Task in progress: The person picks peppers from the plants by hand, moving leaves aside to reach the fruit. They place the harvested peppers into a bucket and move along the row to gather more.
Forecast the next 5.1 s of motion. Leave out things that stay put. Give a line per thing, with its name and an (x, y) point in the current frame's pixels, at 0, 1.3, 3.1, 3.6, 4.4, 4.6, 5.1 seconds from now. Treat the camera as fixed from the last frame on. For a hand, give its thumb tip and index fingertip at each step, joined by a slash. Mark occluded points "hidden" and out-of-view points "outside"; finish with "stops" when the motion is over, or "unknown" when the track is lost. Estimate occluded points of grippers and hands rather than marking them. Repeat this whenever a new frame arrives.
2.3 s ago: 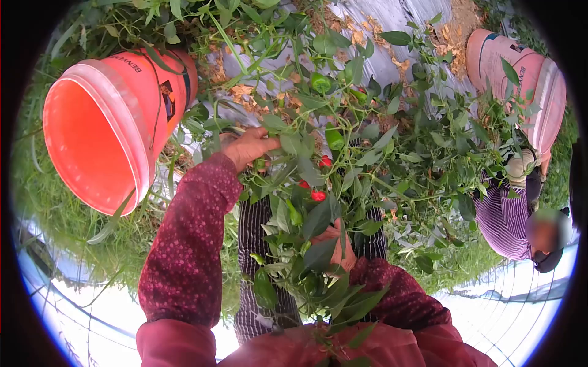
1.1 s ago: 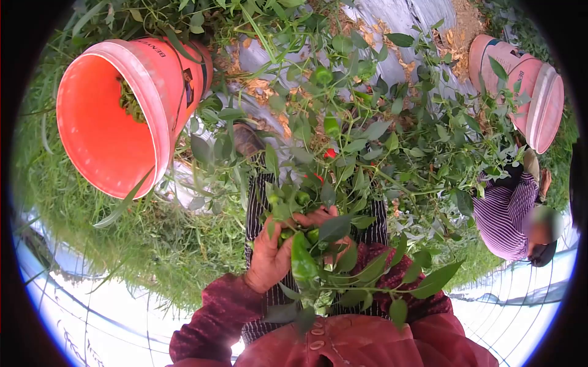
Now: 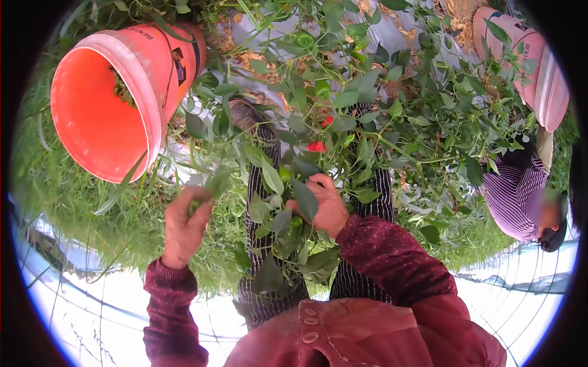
leafy pepper plant: (292, 202) (295, 199) (289, 197) (298, 178) (312, 170) (321, 155) (349, 146)
handful of green peppers: (194, 206) (97, 205) hidden hidden hidden hidden hidden
left hand: (216, 208)/(216, 199) (116, 180)/(99, 162) (209, 246)/(220, 226) (241, 288)/(240, 283) (320, 123)/(317, 100) (355, 98)/(344, 78) (360, 141)/(348, 124)
right hand: (295, 205)/(295, 204) (299, 209)/(291, 204) (311, 192)/(309, 183) (301, 206)/(297, 196) (310, 211)/(302, 207) (312, 215)/(303, 211) (397, 205)/(386, 174)

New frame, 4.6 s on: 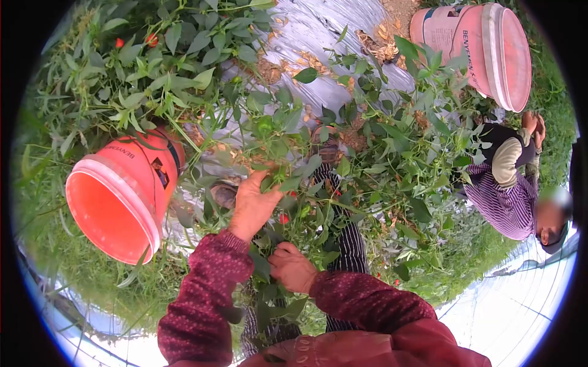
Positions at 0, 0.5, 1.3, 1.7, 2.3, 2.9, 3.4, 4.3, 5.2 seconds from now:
leafy pepper plant: (274, 234) (288, 226) (252, 214) (242, 204) (229, 192) (228, 194) (240, 198) (211, 179) (196, 189)
small green pepper: hidden hidden hidden (167, 231) (142, 218) (126, 209) hidden hidden hidden
left hand: (285, 185)/(277, 168) (297, 220)/(285, 208) (252, 248)/(254, 229) (186, 231)/(190, 199) (209, 259)/(198, 251) (124, 217)/(121, 203) (250, 205)/(245, 182) (216, 230)/(208, 212) (192, 263)/(188, 245)
right hand: (283, 279)/(275, 276) (333, 267)/(317, 244) (241, 217)/(236, 195) (233, 199)/(235, 188) (202, 211)/(213, 205) (214, 216)/(216, 210) (205, 220)/(203, 208) (209, 223)/(201, 187) (202, 214)/(205, 204)

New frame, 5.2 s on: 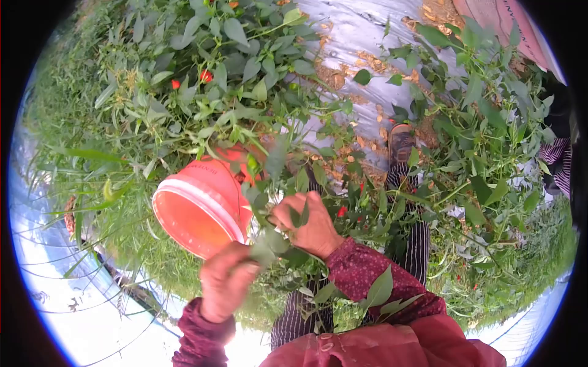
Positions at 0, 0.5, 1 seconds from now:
left hand: (258, 268)/(257, 253) (195, 216)/(194, 211) (240, 209)/(246, 195)

